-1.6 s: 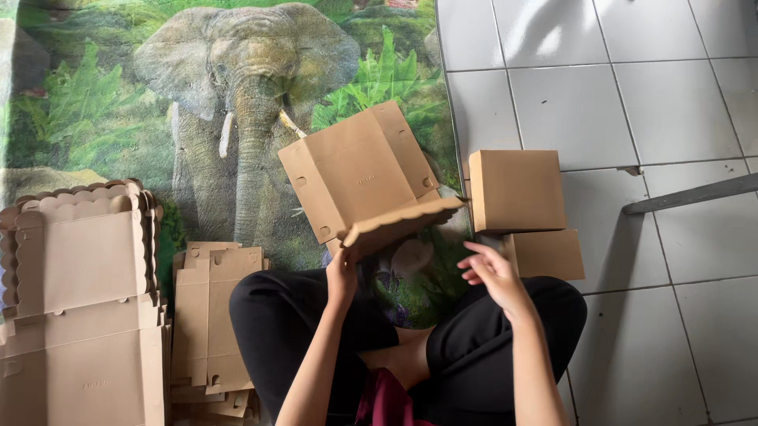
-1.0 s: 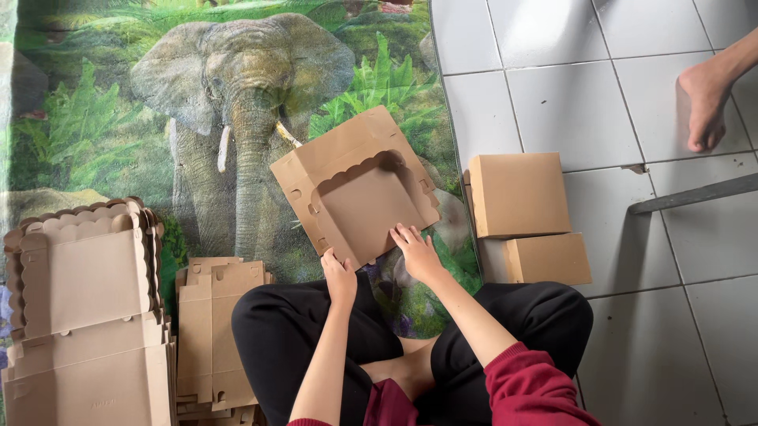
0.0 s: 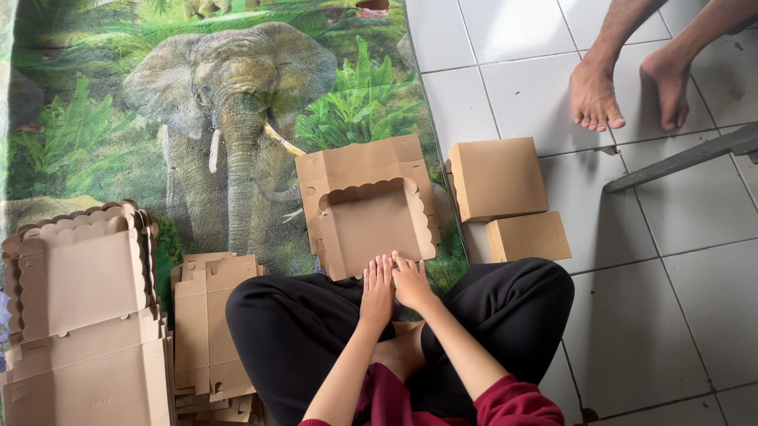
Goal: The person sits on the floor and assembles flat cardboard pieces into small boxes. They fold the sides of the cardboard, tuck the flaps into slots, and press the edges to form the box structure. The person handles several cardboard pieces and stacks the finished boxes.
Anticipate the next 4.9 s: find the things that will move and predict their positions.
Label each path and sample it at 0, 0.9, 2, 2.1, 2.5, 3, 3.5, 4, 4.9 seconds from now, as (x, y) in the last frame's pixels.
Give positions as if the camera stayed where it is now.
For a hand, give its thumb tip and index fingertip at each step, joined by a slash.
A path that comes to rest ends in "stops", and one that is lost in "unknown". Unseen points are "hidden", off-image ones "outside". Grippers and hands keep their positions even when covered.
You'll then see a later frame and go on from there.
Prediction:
left hand: (384, 280)/(387, 258) (395, 282)/(405, 256) stops
right hand: (404, 286)/(393, 270) (419, 266)/(408, 245) (419, 274)/(407, 251) (420, 276)/(408, 249) (416, 259)/(407, 234) (414, 234)/(401, 202) (411, 220)/(399, 193) (403, 253)/(407, 224) (422, 279)/(412, 255)

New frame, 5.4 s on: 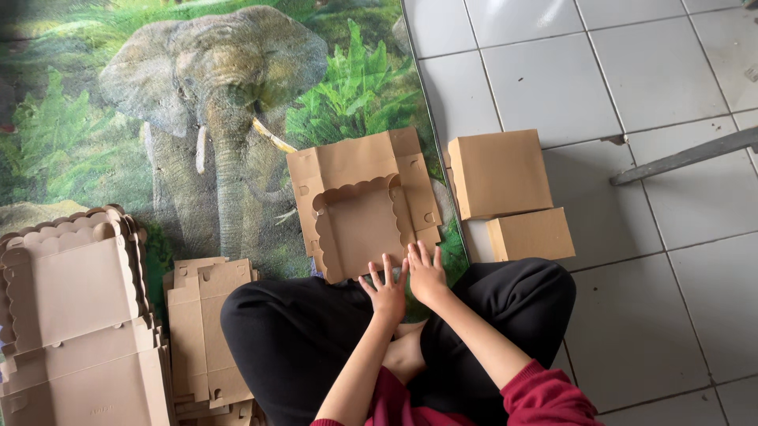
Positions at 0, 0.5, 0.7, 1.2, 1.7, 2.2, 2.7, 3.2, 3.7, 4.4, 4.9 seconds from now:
right hand: (420, 273)/(410, 255) (408, 263)/(406, 251) (410, 260)/(400, 239) (401, 271)/(392, 238) (399, 267)/(391, 239) (398, 265)/(392, 239) (409, 255)/(395, 218) (408, 241)/(393, 207) (407, 227)/(393, 199) (424, 286)/(411, 259) (425, 285)/(410, 254)

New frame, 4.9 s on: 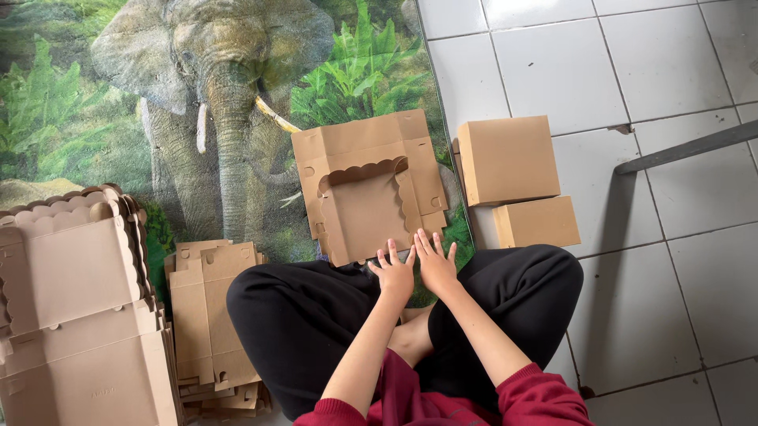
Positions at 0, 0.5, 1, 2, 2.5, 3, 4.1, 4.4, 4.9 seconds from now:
right hand: (432, 268)/(417, 237) (416, 246)/(410, 215) (414, 220)/(404, 189) (415, 249)/(409, 206) (422, 258)/(415, 228) (429, 275)/(418, 239) (417, 217)/(408, 194) (415, 206)/(406, 185) (414, 193)/(403, 173)

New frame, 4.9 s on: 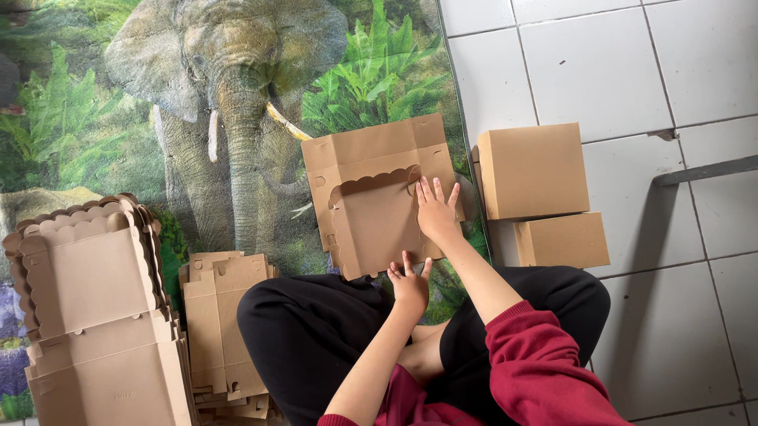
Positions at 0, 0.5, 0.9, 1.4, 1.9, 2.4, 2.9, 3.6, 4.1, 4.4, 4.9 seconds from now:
right hand: (429, 206)/(418, 184) (430, 212)/(419, 186) (434, 223)/(420, 195) (437, 244)/(422, 211) (431, 259)/(428, 226) (435, 266)/(429, 239) (441, 282)/(430, 248) (429, 263)/(422, 221) (429, 219)/(416, 192) (427, 213)/(415, 186) (432, 239)/(416, 206)

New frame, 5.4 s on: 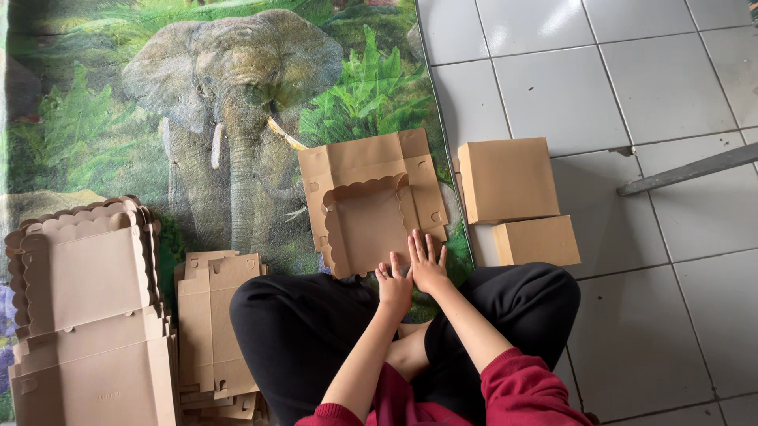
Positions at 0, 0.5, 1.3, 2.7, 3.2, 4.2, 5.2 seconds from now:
left hand: (403, 300)/(413, 266) (387, 291)/(391, 262) (370, 287)/(360, 257) (366, 302)/(368, 275) stops
right hand: (418, 270)/(409, 238) (429, 282)/(414, 245) (427, 285)/(413, 246) (367, 262)/(341, 237) (362, 243)/(340, 217) (360, 240)/(339, 217) (359, 268)/(345, 243)

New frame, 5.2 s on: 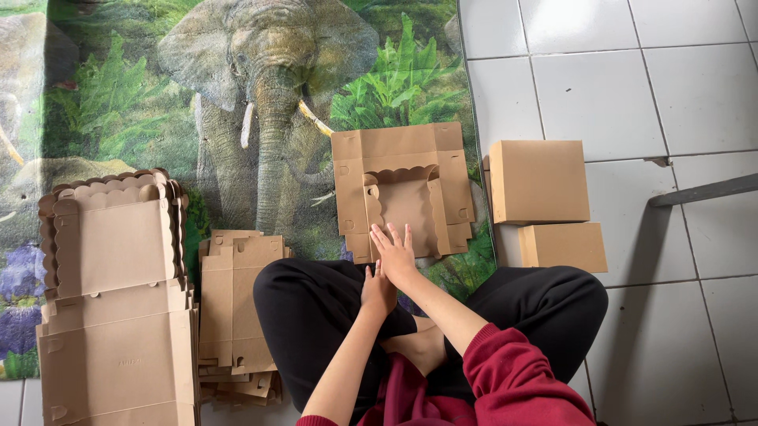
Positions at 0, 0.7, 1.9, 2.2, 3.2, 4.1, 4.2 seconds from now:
left hand: (392, 291)/(393, 264) (391, 285)/(391, 264) (388, 286)/(390, 259) (390, 287)/(391, 260) (391, 293)/(391, 270) (390, 280)/(383, 257) (386, 277)/(375, 255)
right hand: (383, 259)/(371, 233) (391, 260)/(373, 245) (389, 222)/(367, 198) (383, 213)/(366, 192) (385, 261)/(370, 240) (389, 267)/(372, 255) (383, 261)/(371, 247)

